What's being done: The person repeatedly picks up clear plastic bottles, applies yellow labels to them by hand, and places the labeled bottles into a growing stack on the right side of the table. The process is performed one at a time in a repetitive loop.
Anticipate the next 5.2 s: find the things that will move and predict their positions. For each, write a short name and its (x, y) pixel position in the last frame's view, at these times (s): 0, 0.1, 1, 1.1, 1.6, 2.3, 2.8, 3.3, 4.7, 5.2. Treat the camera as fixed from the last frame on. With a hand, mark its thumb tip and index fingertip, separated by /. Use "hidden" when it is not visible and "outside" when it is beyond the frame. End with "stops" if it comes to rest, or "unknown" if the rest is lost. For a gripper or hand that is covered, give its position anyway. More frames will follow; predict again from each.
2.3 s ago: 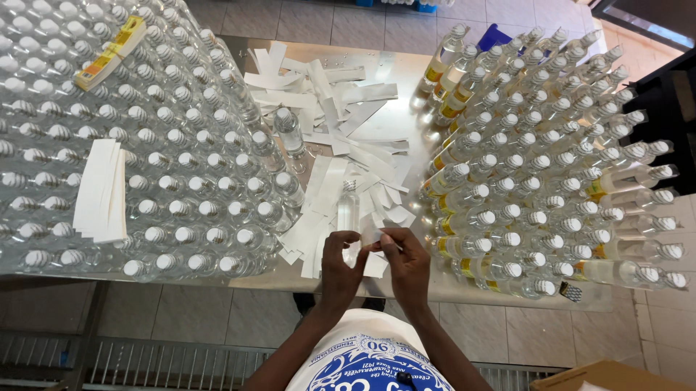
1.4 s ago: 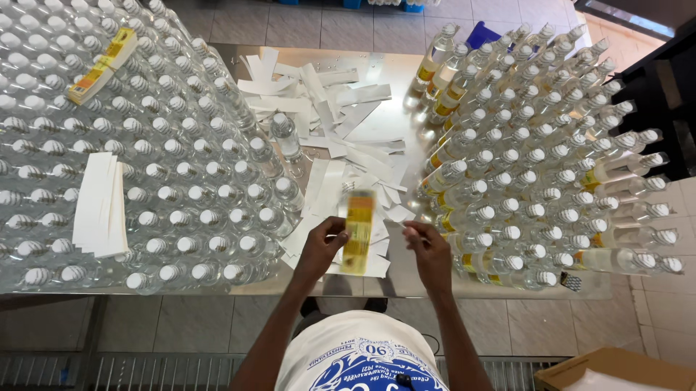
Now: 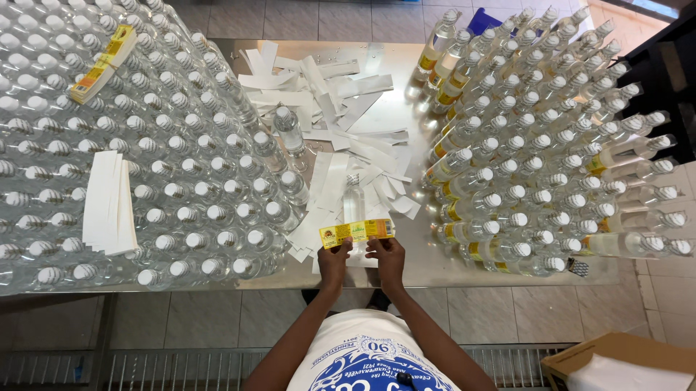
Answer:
clear plastic bottle with white cap: (353, 211) (353, 211) (353, 211) (353, 211) (353, 211) (361, 195) (379, 182) (372, 212) (436, 249) (435, 208)
yellow bottle label: (357, 231) (357, 231) (355, 232) (356, 232) (355, 233) (361, 225) (380, 219) (403, 232) hidden (421, 215)
left hand: (354, 234)/(348, 240) (353, 234)/(347, 242) (350, 237)/(335, 235) (350, 237)/(334, 235) (353, 237)/(334, 235) (359, 235)/(334, 221) (379, 241)/(358, 209) (395, 252)/(385, 218) (424, 272)/(424, 232) (324, 281)/(325, 261)
right hand: (369, 235)/(371, 239) (369, 235)/(371, 238) (366, 235)/(371, 238) (365, 236)/(370, 239) (366, 235)/(370, 238) (368, 231)/(379, 222) (386, 231)/(399, 195) (396, 249)/(425, 191) (416, 259)/(440, 245) (418, 217)/(430, 217)

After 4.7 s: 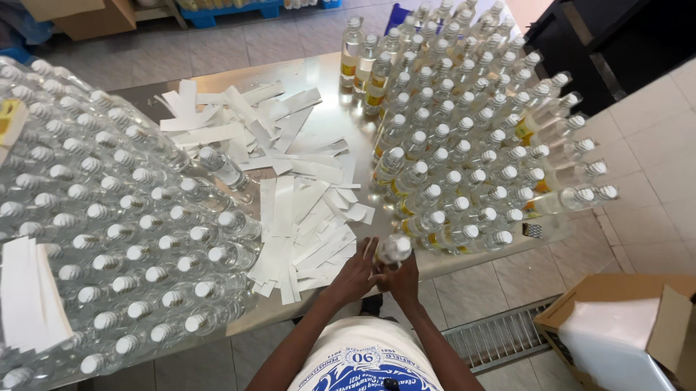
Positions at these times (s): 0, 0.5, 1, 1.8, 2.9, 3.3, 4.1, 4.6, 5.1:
clear plastic bottle with white cap: (390, 253) (385, 210) (395, 199) stops
yellow bottle label: hidden (376, 219) (386, 206) stops
clear plastic bottle with white cap: (244, 228) (244, 228) (244, 228) (254, 205) (275, 246) stops
yellow bottle label: hidden hidden (14, 298) outside (295, 225) (328, 234) (345, 258) (342, 241) (339, 252)
left hand: (388, 276)/(380, 236) (287, 314)/(287, 292) (30, 329)/(6, 327) (26, 316)/(1, 318) (255, 243)/(243, 235) (327, 241)/(309, 225) (339, 241)/(333, 229) (326, 241)/(321, 231) (333, 241)/(326, 224)
right hand: (380, 264)/(400, 244) (374, 221)/(386, 219) (311, 240)/(309, 217) (256, 225)/(269, 207) (343, 221)/(345, 208) (327, 256)/(333, 226) (339, 254)/(343, 231) (370, 238)/(371, 241) (354, 245)/(353, 236)

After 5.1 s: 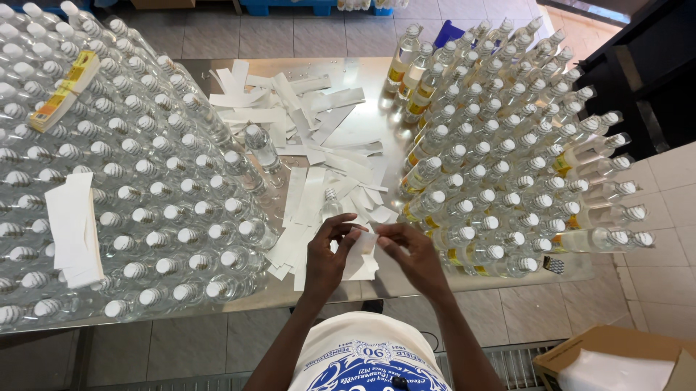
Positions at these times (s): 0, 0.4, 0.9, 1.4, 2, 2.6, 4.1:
yellow bottle label: (363, 244) (367, 237) (371, 239) (363, 211) (399, 222) (355, 256) (338, 248)
white backing paper strip: hidden (360, 238) (355, 244) (335, 225) (283, 212) stops
left hand: (359, 232)/(356, 215) (350, 240)/(360, 221) (353, 237)/(364, 232) (314, 225)/(319, 223) (283, 252)/(284, 252) (338, 238)/(344, 240) (331, 251)/(323, 253)
right hand: (379, 241)/(378, 232) (380, 235)/(376, 233) (362, 244)/(361, 242) (373, 230)/(368, 228) (410, 219)/(404, 215) (384, 275)/(378, 275) (343, 246)/(349, 250)

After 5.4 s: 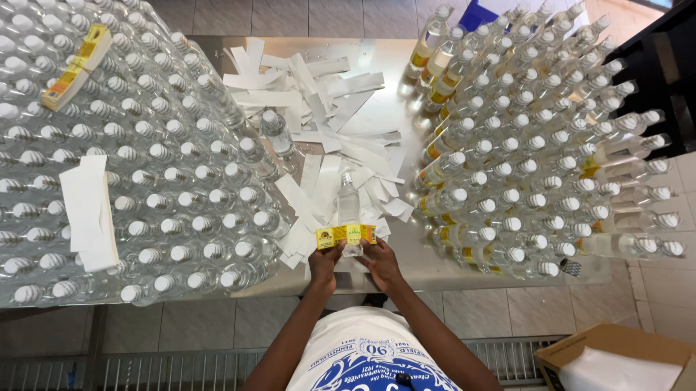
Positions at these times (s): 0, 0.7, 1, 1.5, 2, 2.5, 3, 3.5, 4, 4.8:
clear plastic bottle with white cap: (349, 213) (351, 201) (362, 198) (317, 248) (363, 266) (425, 257) (441, 232) (448, 225) stops
yellow bottle label: (347, 235) (361, 232) (374, 235) (360, 234) (400, 260) (417, 242) (425, 232) stops
clear plastic bottle with white cap: (271, 226) (271, 226) (271, 226) (271, 226) (271, 226) (271, 226) (271, 226) (271, 226) (297, 208) (343, 209)
left hand: (348, 237)/(339, 241) (344, 232)/(335, 208) (361, 244)/(347, 214) (366, 257)/(338, 215) (393, 277)/(379, 236) (416, 271)/(411, 235) (331, 285)/(337, 271) (89, 292)/(85, 280) (106, 235)/(73, 240) (86, 224)/(71, 224)
right hand: (359, 236)/(366, 233) (374, 242)/(379, 195) (383, 246)/(397, 184) (371, 258)/(384, 229) (369, 272)/(380, 236) (407, 264)/(430, 246) (421, 250)/(445, 247) (311, 217)/(294, 198) (287, 232)/(305, 203) (336, 220)/(363, 206)

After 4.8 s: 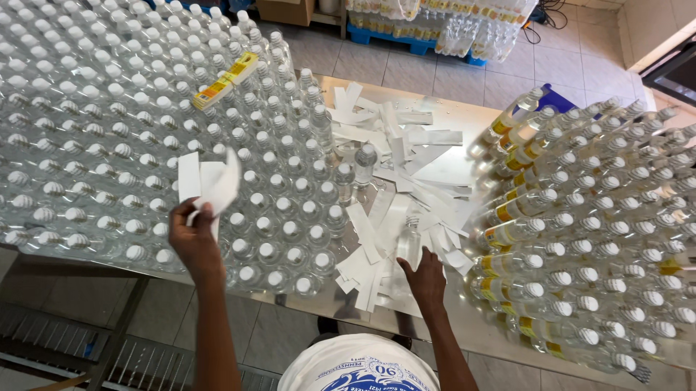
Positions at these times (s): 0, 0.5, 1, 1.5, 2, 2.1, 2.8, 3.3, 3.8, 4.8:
clear plastic bottle with white cap: (410, 248) (447, 251) stops
yellow bottle label: (221, 189) (443, 260) (473, 276) (474, 284) (438, 279) (440, 282) (447, 277) (448, 259) (494, 240) (418, 268)
white backing paper strip: hidden hidden hidden hidden hidden hidden (440, 275) (387, 249) (378, 234) (378, 234)
left hand: (208, 206)/(197, 203) (428, 256)/(425, 239) (468, 276)/(459, 266) (448, 269)/(442, 261) (436, 262)/(433, 241) (443, 268)/(440, 245) (446, 284)/(446, 263) (364, 243)/(368, 243) (348, 248)/(344, 249) (407, 269)/(400, 271)
right hand: (399, 257)/(425, 250) (435, 269)/(447, 249) (475, 289)/(481, 274) (504, 285)/(498, 288) (483, 279)/(479, 267) (455, 279)/(453, 271) (450, 281)/(442, 276) (479, 271)/(473, 265) (486, 263)/(481, 255) (422, 291)/(420, 283)

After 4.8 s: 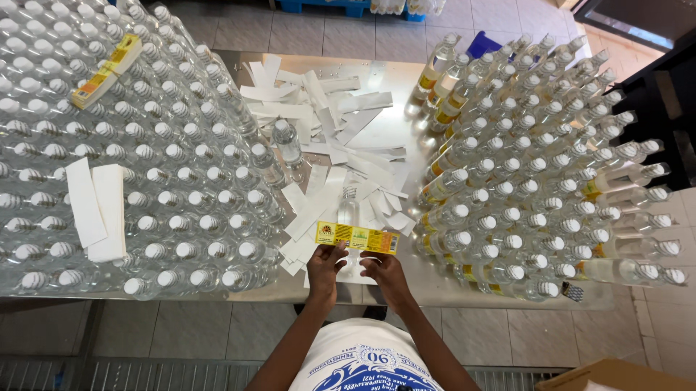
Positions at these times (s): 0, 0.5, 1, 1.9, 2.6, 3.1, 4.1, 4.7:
clear plastic bottle with white cap: (348, 217) (348, 217) (348, 217) (342, 221) (347, 189) (395, 235) (463, 288) hidden
yellow bottle label: (357, 238) (354, 245) (351, 244) (350, 244) (341, 235) (367, 238) (433, 284) hidden
left hand: (345, 241)/(340, 244) (342, 249)/(335, 251) (341, 246)/(335, 250) (343, 246)/(336, 248) (346, 238)/(338, 233) (342, 240)/(328, 221) (385, 293)/(387, 260) (106, 253)/(99, 243)
right hand: (364, 260)/(363, 252) (359, 248)/(364, 249) (360, 247)/(366, 247) (357, 247)/(365, 246) (346, 247)/(371, 217) (359, 256)/(378, 222) (437, 287)/(463, 289) (346, 248)/(347, 240)

